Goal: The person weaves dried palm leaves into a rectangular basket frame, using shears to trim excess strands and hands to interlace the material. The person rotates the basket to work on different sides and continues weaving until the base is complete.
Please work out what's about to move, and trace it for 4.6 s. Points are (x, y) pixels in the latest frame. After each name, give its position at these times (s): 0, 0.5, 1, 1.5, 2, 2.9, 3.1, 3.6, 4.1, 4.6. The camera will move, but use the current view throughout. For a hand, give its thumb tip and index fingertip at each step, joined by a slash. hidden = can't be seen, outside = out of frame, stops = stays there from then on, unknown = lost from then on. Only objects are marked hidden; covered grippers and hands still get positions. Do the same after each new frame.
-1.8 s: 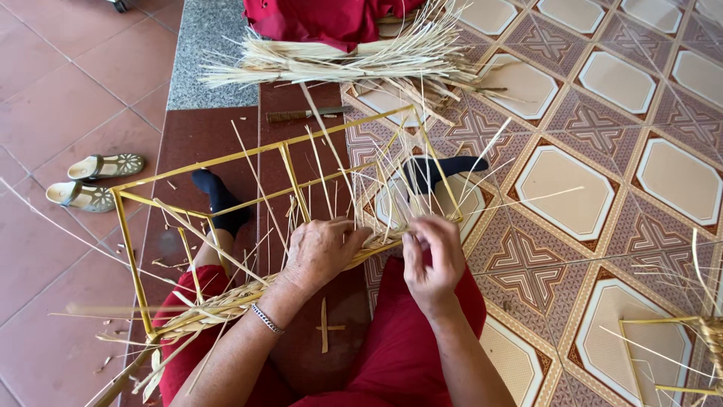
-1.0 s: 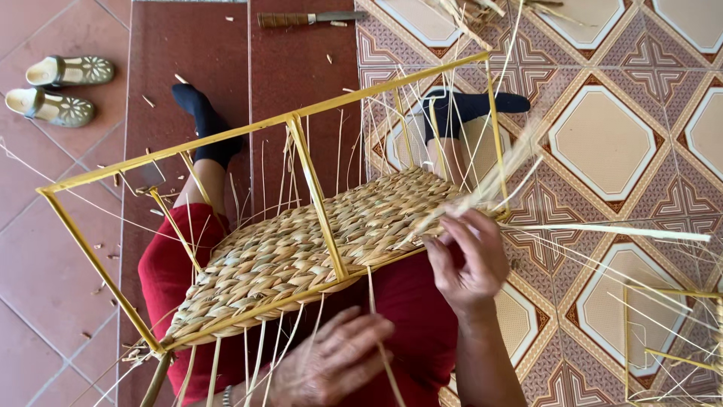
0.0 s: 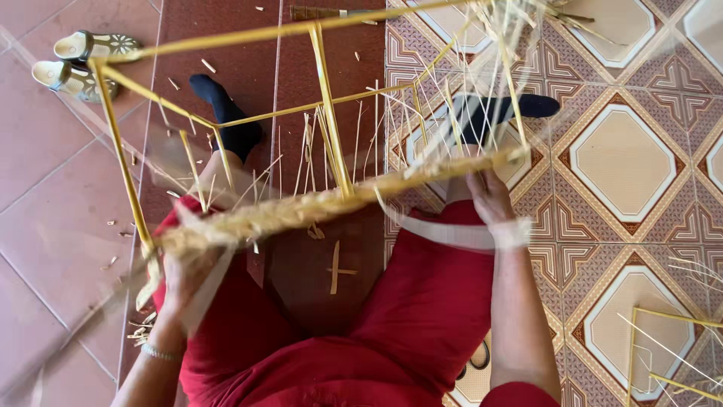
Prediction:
left hand: (214, 236)/(209, 225) (159, 149)/(130, 129) (189, 102)/(175, 74) (290, 200)/(291, 187) (376, 224)/(375, 224) (373, 215)/(362, 209) (379, 181)/(381, 156) (389, 172)/(391, 146) (390, 184)/(387, 148) (390, 184)/(389, 147)
right hand: (469, 174)/(464, 166) (472, 112)/(472, 123) (470, 94)/(470, 90) (446, 165)/(441, 171) (403, 239)/(398, 232) (379, 245)/(378, 259) (386, 235)/(392, 259) (389, 251)/(388, 269) (424, 231)/(423, 221) (394, 217)/(396, 220)

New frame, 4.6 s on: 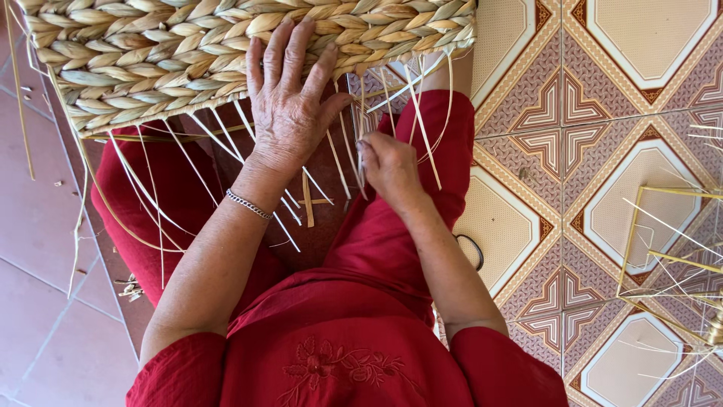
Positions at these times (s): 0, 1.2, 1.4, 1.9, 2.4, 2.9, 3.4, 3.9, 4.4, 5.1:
left hand: (344, 103)/(330, 50) (362, 77)/(357, 41) (363, 77)/(357, 45) (377, 97)/(356, 46) (371, 97)/(357, 42) (372, 91)/(354, 39) (377, 88)/(353, 40) (374, 77)/(347, 47) (384, 86)/(344, 43) (381, 75)/(341, 48)
right hand: (358, 144)/(361, 148) (372, 132)/(384, 150) (376, 142)/(390, 164) (370, 167)/(368, 175) (407, 138)/(410, 136) (417, 138)/(427, 161) (414, 103)/(418, 108) (390, 125)/(408, 147) (388, 153)/(394, 162) (410, 128)/(423, 154)

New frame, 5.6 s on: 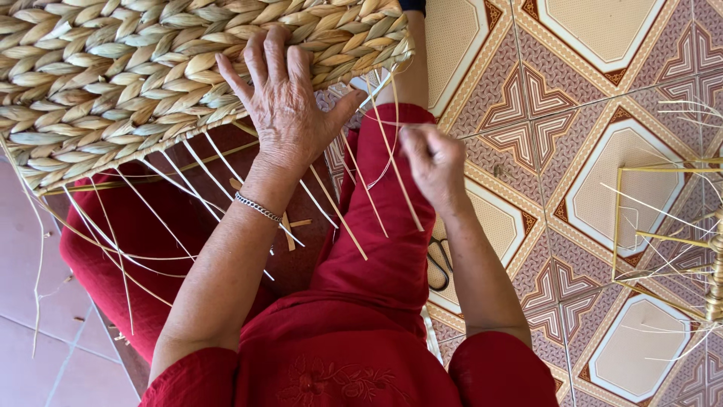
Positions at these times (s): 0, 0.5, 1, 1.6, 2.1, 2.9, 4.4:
left hand: (355, 93)/(301, 52) (354, 93)/(301, 44) (354, 91)/(297, 41) (345, 125)/(309, 49) (341, 129)/(321, 64) (133, 239)/(111, 221) (118, 241)/(99, 211)
right hand: (398, 133)/(399, 139) (402, 121)/(407, 144) (405, 143)/(414, 168) (363, 154)/(367, 148) (338, 88)/(345, 83) (378, 139)/(388, 129) (187, 216)/(191, 166)

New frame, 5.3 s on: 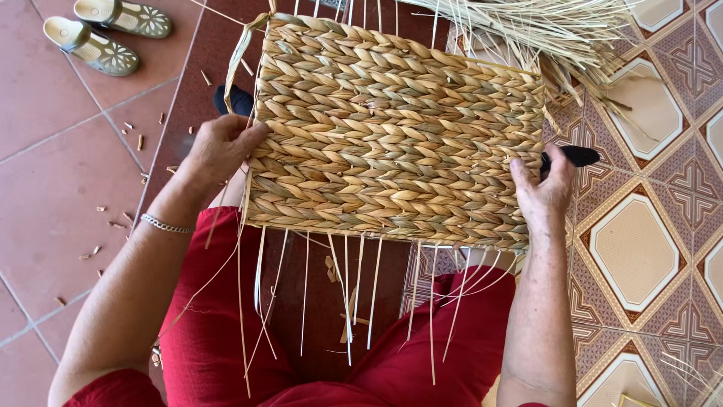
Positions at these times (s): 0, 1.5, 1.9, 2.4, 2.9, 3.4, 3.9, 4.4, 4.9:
dark metal shears: hidden (471, 387) (477, 384) (478, 377) (541, 344) (373, 193) (365, 197) (430, 200) (406, 231)
left hand: (263, 128)/(258, 132) (246, 157)/(240, 160) (260, 162)/(242, 160) (333, 162)/(336, 149) (327, 150)/(326, 152) (333, 154)/(327, 155) (337, 168)/(336, 161) (235, 149)/(234, 142) (268, 198)/(262, 196)
right hand: (511, 165)/(549, 146) (467, 391)/(480, 379) (474, 400)/(487, 394) (465, 392)/(481, 388) (513, 341)/(544, 310) (378, 224)/(379, 174) (356, 221)/(361, 169) (414, 219)/(433, 176) (395, 261)/(405, 211)

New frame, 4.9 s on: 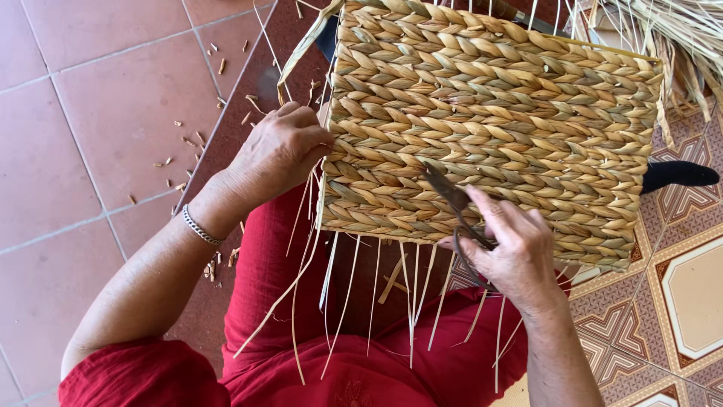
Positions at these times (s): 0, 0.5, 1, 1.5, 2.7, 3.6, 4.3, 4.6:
dark metal shears: (461, 215) (616, 200) (651, 276) (579, 337) stops
left hand: (330, 150)/(325, 147) (326, 123)/(308, 110) (314, 114)/(315, 102) (303, 93)/(306, 85) outside (319, 209)/(318, 177) (348, 185)/(348, 160) (355, 242)/(356, 223)
right hand: (447, 242)/(471, 192) (572, 193)/(604, 173) (621, 272)/(642, 272) (565, 321)/(577, 335) outside (637, 330)/(604, 285) (645, 261)/(648, 259) (548, 255)/(573, 245)

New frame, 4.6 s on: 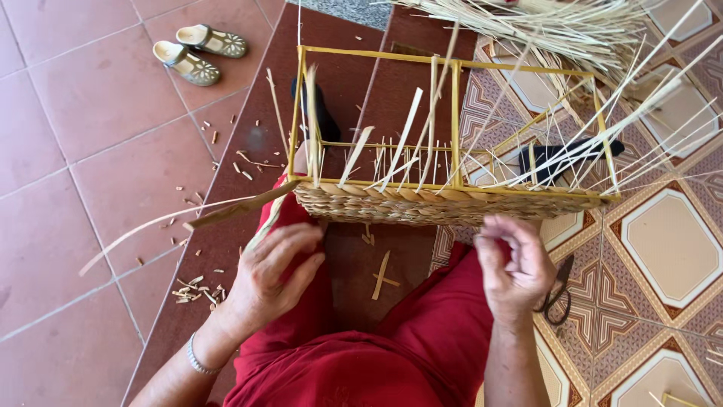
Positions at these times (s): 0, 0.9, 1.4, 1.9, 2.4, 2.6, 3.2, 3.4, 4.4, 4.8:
left hand: (314, 258)/(310, 238) (378, 214)/(383, 163) (430, 197)/(423, 179) (365, 207)/(359, 200) (360, 228)/(344, 226) (355, 241)/(338, 239) (343, 209)/(357, 187) (378, 207)/(394, 201) (346, 123)/(366, 109) (311, 136)/(338, 105)
right hand: (483, 237)/(498, 223) (388, 221)/(413, 155) (379, 214)/(411, 163) (386, 221)/(391, 213) (381, 238)/(379, 237) (382, 238)/(382, 234) (396, 218)/(398, 228) (393, 217)/(395, 224) (403, 222)/(424, 183) (418, 208)/(427, 182)

